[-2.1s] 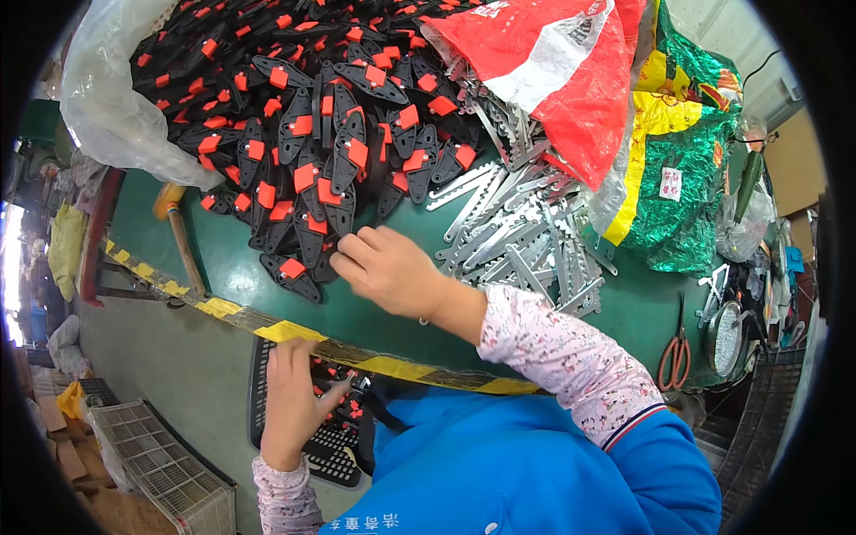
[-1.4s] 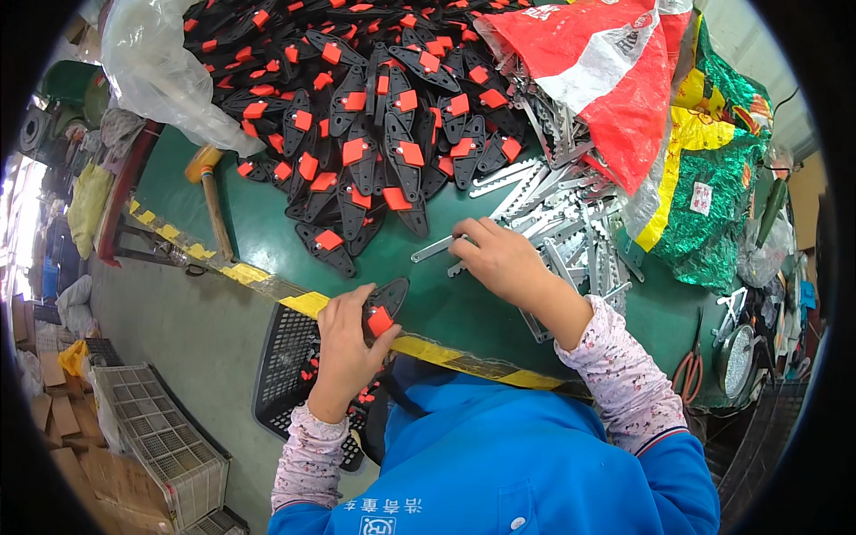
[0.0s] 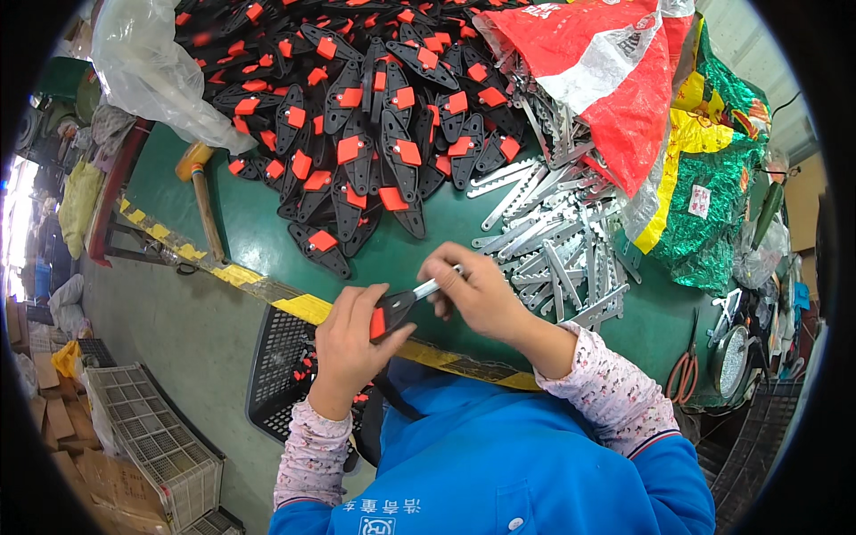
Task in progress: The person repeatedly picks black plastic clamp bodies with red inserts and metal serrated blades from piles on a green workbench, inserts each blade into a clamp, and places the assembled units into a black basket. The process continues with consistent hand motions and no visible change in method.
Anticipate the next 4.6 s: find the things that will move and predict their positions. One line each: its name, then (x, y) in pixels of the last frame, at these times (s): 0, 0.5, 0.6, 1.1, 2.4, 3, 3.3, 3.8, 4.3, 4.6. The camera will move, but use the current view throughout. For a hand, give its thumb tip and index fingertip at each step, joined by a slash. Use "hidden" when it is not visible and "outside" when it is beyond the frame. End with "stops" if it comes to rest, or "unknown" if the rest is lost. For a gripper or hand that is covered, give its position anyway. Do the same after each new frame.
black clamp body with red insert: (387, 317) (368, 318) (378, 325) (421, 344) stops
black clamp body with red insert: (400, 206) (400, 206) (400, 206) (417, 276) (417, 307) (417, 322) stops
black clamp body with red insert: hidden hidden hidden hidden hidden hidden hidden (398, 284) (421, 304) (400, 298)
black clamp body with red insert: (400, 154) (400, 154) (400, 154) (400, 154) (400, 154) (400, 154) (415, 220) stops
serrated metal blade: (432, 285) (411, 301) (415, 311) hidden (464, 331) stops
serrated metal blade: hidden hidden hidden hidden (487, 277) (462, 311) stops
serrated metal blade: hidden hidden hidden hidden hidden (474, 285) (486, 270) (471, 297) (474, 304) (449, 271)
left hand: (408, 326)/(382, 288) (393, 330)/(361, 301) (406, 334)/(377, 305) (402, 312)/(402, 262) (413, 332)/(402, 282) (420, 261)/(390, 243) (413, 241)/(394, 223) (385, 299)/(418, 250) (420, 325)/(428, 274) (396, 298)/(408, 274)
right hand: (428, 262)/(421, 276) (392, 242)/(400, 241) (386, 250)/(397, 244) (434, 307)/(437, 281) (500, 265)/(499, 260) (485, 304)/(499, 297) (500, 286)/(506, 277) (483, 305)/(491, 295) (465, 318)/(468, 295) (474, 272)/(467, 258)

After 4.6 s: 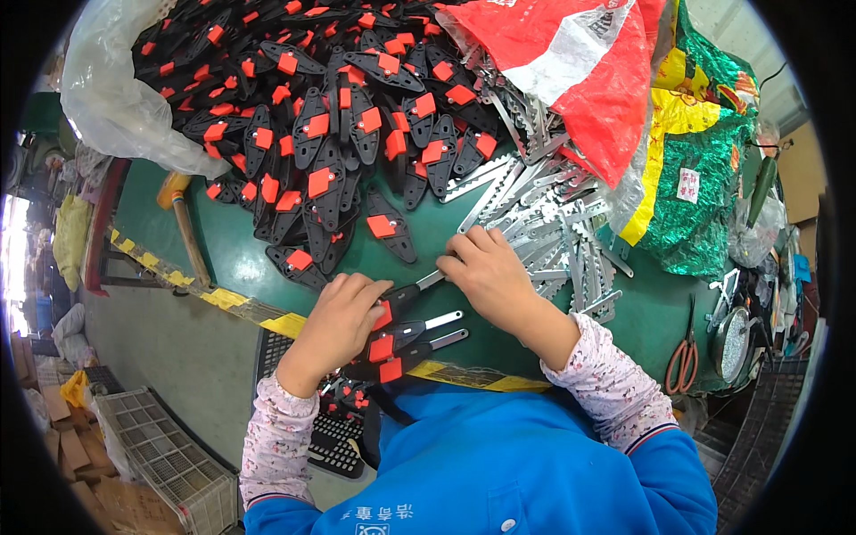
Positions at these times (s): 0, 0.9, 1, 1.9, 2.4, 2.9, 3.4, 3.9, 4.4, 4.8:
black clamp body with red insert: (384, 309) (357, 333) (357, 333) (357, 333) (357, 333) (357, 333) (357, 333) hidden hidden hidden
black clamp body with red insert: (389, 227) (393, 227) (399, 234) (393, 296) (376, 319) (377, 306) (377, 306) hidden hidden hidden
black clamp body with red insert: (324, 185) (324, 185) (324, 185) (324, 185) (324, 185) (318, 185) (375, 288) (402, 328) (403, 348) hidden
serrated metal blade: (429, 280) (412, 299) (412, 299) (412, 299) (412, 299) hidden hidden hidden hidden hidden
serrated metal blade: hidden (437, 242) (438, 243) (463, 289) (435, 315) (438, 305) (438, 305) (438, 305) hidden hidden
serrated metal blade: hidden hidden hidden hidden hidden (466, 309) (452, 282) (465, 318) (452, 349) hidden
left hand: (380, 310)/(389, 285) (365, 262)/(392, 229) (372, 250)/(402, 217) (389, 322)/(402, 269) (382, 338)/(388, 299) (345, 197)/(309, 177) (359, 294)/(364, 265) (397, 344)/(401, 294) (393, 375)/(397, 322) (318, 291)/(283, 253)
right hand: (457, 277)/(448, 264) (474, 257)/(445, 224) (473, 260)/(451, 233) (464, 303)/(478, 290) (480, 326)/(496, 310) (489, 314)/(495, 308) (478, 297)/(477, 292) (462, 325)/(466, 306) (480, 322)/(487, 302) (478, 264)/(483, 251)

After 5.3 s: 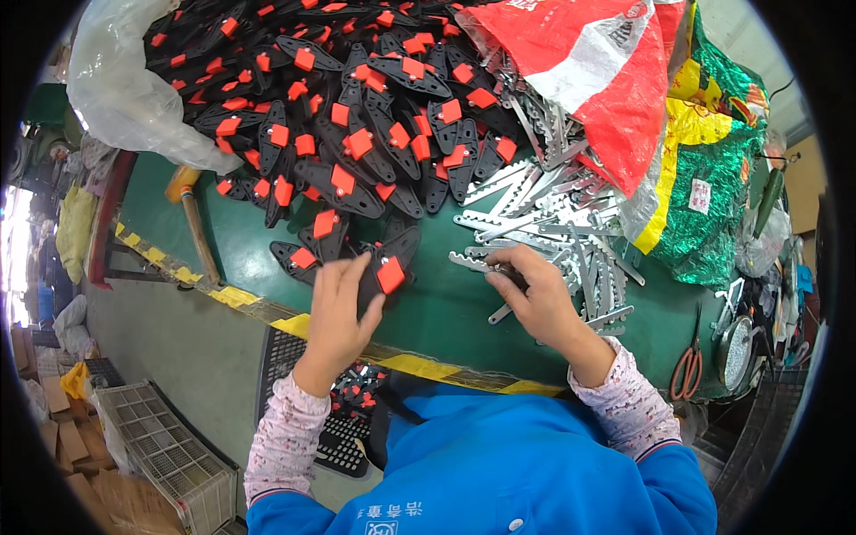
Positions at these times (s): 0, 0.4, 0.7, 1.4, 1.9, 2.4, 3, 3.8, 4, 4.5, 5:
black clamp body with red insert: (387, 269) (399, 296) (405, 304) (439, 361) (440, 366) (432, 372) stops
black clamp body with red insert: hidden hidden hidden (375, 276) (375, 276) (384, 307) (395, 342) (382, 338) (383, 335) (414, 346) (419, 349)
serrated metal blade: (479, 265) (476, 275) (480, 291) (487, 343) (487, 357) (495, 354) stops
serrated metal blade: hidden hidden hidden hidden hidden (530, 281) (495, 312) (480, 316) (479, 320) (495, 328) (478, 336)
left hand: (378, 299)/(364, 252) (383, 323)/(380, 277) (381, 330)/(386, 284) (423, 377)/(431, 328) (441, 378)/(440, 331) (363, 297)/(384, 258) (412, 372)/(393, 321) (376, 371)/(357, 311) (369, 366)/(356, 305) (411, 374)/(395, 318) (417, 367)/(417, 321)
right hand: (490, 277)/(491, 261) (487, 285)/(490, 270) (492, 300)/(494, 287) (500, 339)/(515, 318) (479, 367)/(474, 342) (522, 283)/(527, 269) (523, 308)/(521, 293) (511, 324)/(509, 308) (510, 328)/(508, 313) (497, 339)/(500, 322) (464, 353)/(462, 323)

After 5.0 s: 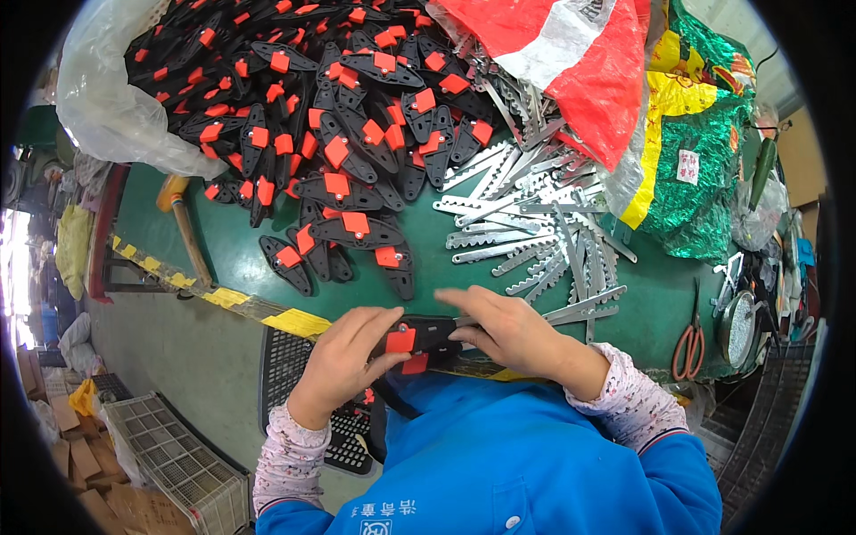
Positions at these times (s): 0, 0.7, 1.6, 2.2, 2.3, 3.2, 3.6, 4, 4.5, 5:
black clamp body with red insert: (395, 263) (390, 259) (371, 309) (386, 318) (393, 318) (381, 326) stops
black clamp body with red insert: hidden hidden hidden hidden hidden (387, 300) (376, 295) (377, 297) (373, 310) (355, 315)
black clamp body with red insert: (356, 229) (356, 229) (356, 229) (356, 229) (356, 229) (356, 229) (356, 229) (356, 229) (356, 229) (382, 227)
serrated metal blade: hidden hidden (430, 286) (439, 298) (444, 312) (436, 293) stops
serrated metal blade: hidden hidden hidden hidden hidden (457, 213) (485, 204) (469, 239) (433, 281) (405, 313)
left hand: (407, 356)/(402, 309) (401, 345)/(391, 309) (376, 329)/(368, 272) (388, 337)/(379, 289) (395, 338)/(388, 289) (393, 321)/(379, 268) (389, 317)/(370, 267) (393, 319)/(375, 269) (402, 326)/(383, 281) (374, 321)/(369, 291)
right hand: (452, 339)/(447, 309) (391, 294)/(407, 269) (442, 282)/(444, 273) (448, 311)/(458, 294) (439, 320)/(449, 301) (471, 232)/(470, 226) (477, 217)/(486, 201) (470, 230)/(477, 215) (408, 288)/(416, 289) (391, 272)/(395, 240)

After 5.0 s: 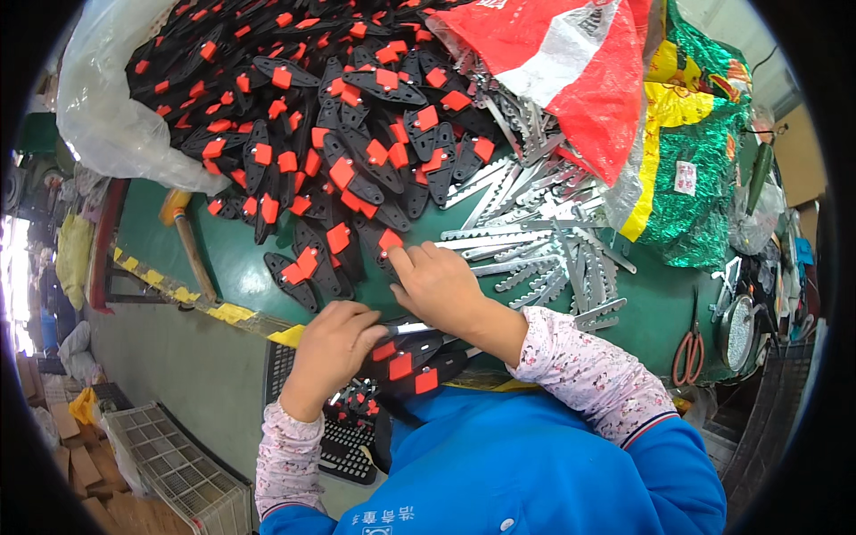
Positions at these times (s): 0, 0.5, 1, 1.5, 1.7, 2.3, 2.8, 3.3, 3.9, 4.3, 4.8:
black clamp body with red insert: (388, 247) (364, 303) (355, 309) (359, 315) (360, 317) (414, 324) hidden hidden hidden hidden hidden
black clamp body with red insert: hidden hidden hidden hidden hidden hidden hidden hidden (417, 314) (406, 324) (456, 347)
serrated metal blade: (409, 328) (407, 296) (407, 296) (407, 296) hidden hidden hidden hidden hidden hidden hidden
serrated metal blade: hidden (461, 245) (411, 280) (416, 286) (416, 294) hidden hidden hidden hidden hidden hidden
serrated metal blade: hidden hidden hidden (475, 248) (475, 248) (475, 248) (475, 248) (417, 283) (504, 248) (474, 298) (497, 334)
left hand: (379, 336)/(374, 307) (379, 320)/(363, 268) (366, 325)/(347, 280) (368, 331)/(350, 285) (373, 334)/(353, 289) (433, 354)/(405, 283) (442, 361)/(418, 293) (340, 340)/(309, 310) (412, 331)/(406, 296) (411, 338)/(394, 288) (436, 364)/(438, 320)
right hand: (395, 288)/(399, 257) (473, 239)/(479, 230) (425, 280)/(428, 271) (431, 286)/(438, 277) (435, 295)/(438, 286) (437, 334)/(432, 298) (437, 326)/(432, 305) (438, 280)/(444, 273) (525, 263)/(502, 258) (496, 303)/(484, 293) (472, 354)/(465, 321)

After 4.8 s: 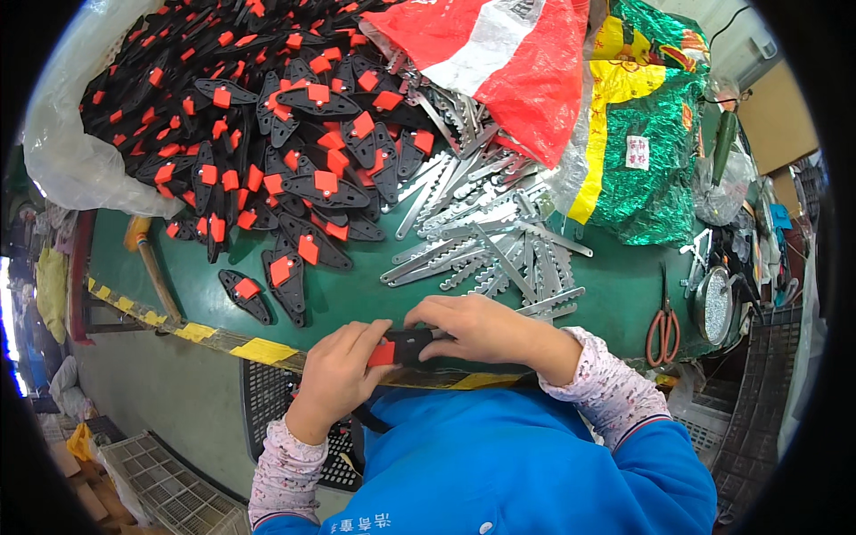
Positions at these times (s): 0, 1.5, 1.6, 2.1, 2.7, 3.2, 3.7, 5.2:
black clamp body with red insert: (393, 349) (373, 367) stops
black clamp body with red insert: (285, 276) (336, 324) (338, 327) (369, 338) (365, 350) stops
black clamp body with red insert: (312, 246) (312, 246) (312, 246) (312, 246) (343, 260) (317, 296) (338, 331) (341, 337)
serrated metal blade: hidden (396, 281) (392, 287) (406, 318) (405, 313) stops
serrated metal blade: hidden hidden hidden hidden hidden (409, 267) (417, 251) (373, 293)
left hand: (391, 367)/(385, 323) (346, 334)/(323, 323) (352, 338)/(327, 326) (371, 356)/(366, 307) (380, 349)/(367, 323) (310, 309)/(308, 274) (353, 346)/(325, 295) (308, 287)/(272, 272)
right hand: (422, 354)/(411, 322) (426, 296)/(422, 279) (423, 297)/(420, 281) (432, 318)/(411, 298) (364, 303)/(364, 266) (407, 285)/(399, 270) (435, 225)/(443, 205) (398, 252)/(396, 228)

